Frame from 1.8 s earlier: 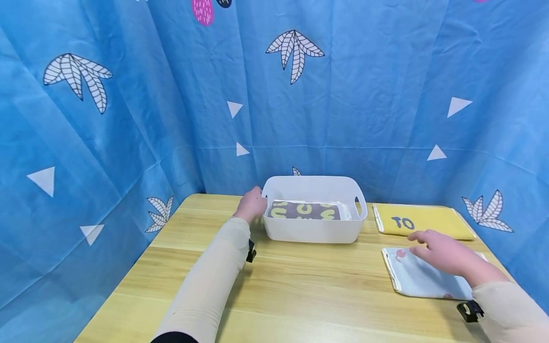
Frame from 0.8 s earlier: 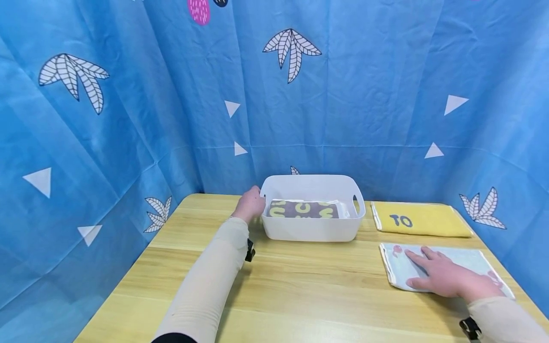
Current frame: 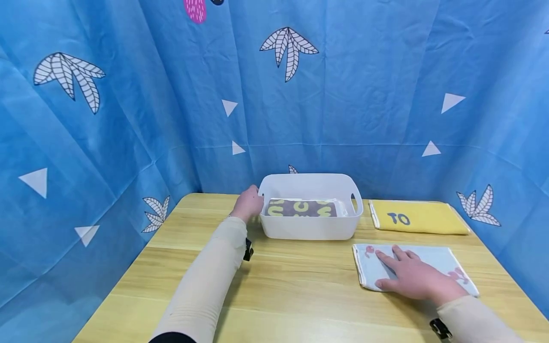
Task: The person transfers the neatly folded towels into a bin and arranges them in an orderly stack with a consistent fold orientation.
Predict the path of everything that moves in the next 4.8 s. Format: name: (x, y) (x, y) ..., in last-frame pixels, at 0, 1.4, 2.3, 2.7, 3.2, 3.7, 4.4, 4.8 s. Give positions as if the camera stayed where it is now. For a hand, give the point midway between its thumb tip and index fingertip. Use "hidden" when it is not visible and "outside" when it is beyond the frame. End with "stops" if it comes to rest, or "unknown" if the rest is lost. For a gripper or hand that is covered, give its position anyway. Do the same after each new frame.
light blue towel with pink flowers: (413, 269) (345, 271) (318, 271) stops
left hand: (256, 196) (256, 196) (258, 196) (258, 195) (257, 211) (267, 252) (267, 277) (266, 275)
right hand: (374, 268) (311, 274) (286, 274) (302, 264) (337, 253) (356, 258) (359, 273) (360, 270)

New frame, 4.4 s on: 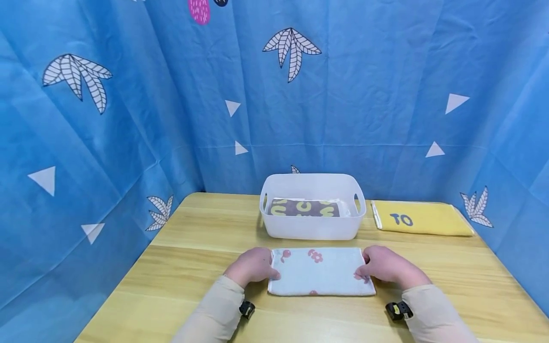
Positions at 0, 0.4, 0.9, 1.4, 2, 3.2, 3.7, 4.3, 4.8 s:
light blue towel with pink flowers: (319, 272) (319, 272) (315, 263) (315, 252) (314, 243) (312, 203) (309, 192) (308, 190) (309, 205)
left hand: (269, 275) (268, 274) (265, 263) (264, 250) (262, 241) (263, 204) (265, 191) (265, 187) (267, 193)
right hand: (360, 273) (361, 270) (356, 262) (355, 250) (358, 242) (353, 203) (348, 193) stops

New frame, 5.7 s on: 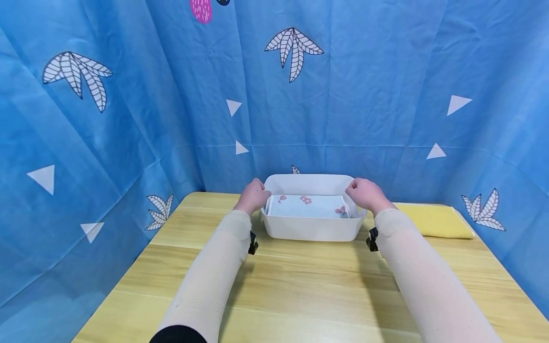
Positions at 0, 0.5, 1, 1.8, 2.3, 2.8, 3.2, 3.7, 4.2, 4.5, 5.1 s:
right hand: (348, 192) (347, 191) (348, 189) (370, 193) (392, 204) (400, 210) stops

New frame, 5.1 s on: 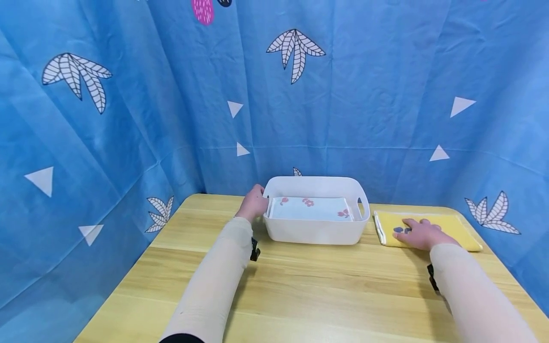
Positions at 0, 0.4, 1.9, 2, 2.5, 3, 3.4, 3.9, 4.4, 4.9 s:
yellow towel with TO lettering: (427, 231) (426, 240) (380, 272) (373, 273) (339, 274) (325, 273) stops
left hand: (263, 197) (263, 197) (263, 198) (263, 198) (264, 198) (263, 198) (262, 195) (259, 215) (267, 250) (273, 274)
right hand: (398, 227) (396, 238) (351, 273) (345, 272) (314, 272) (301, 270) (310, 269) (350, 259) (368, 263) (368, 274)

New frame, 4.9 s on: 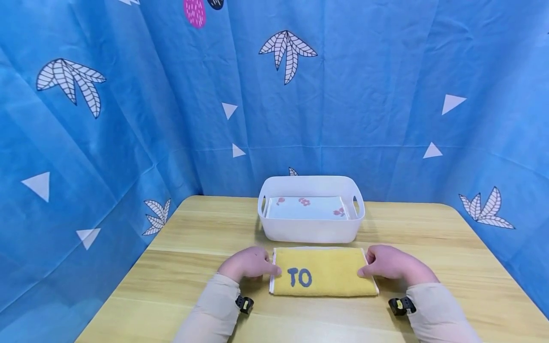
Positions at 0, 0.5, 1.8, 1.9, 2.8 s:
yellow towel with TO lettering: (323, 272) (322, 272) (316, 254) (315, 252) (309, 219)
left hand: (269, 274) (271, 279) (262, 261) (262, 260) (259, 224)
right hand: (363, 272) (363, 273) (361, 250) (362, 249) (354, 218)

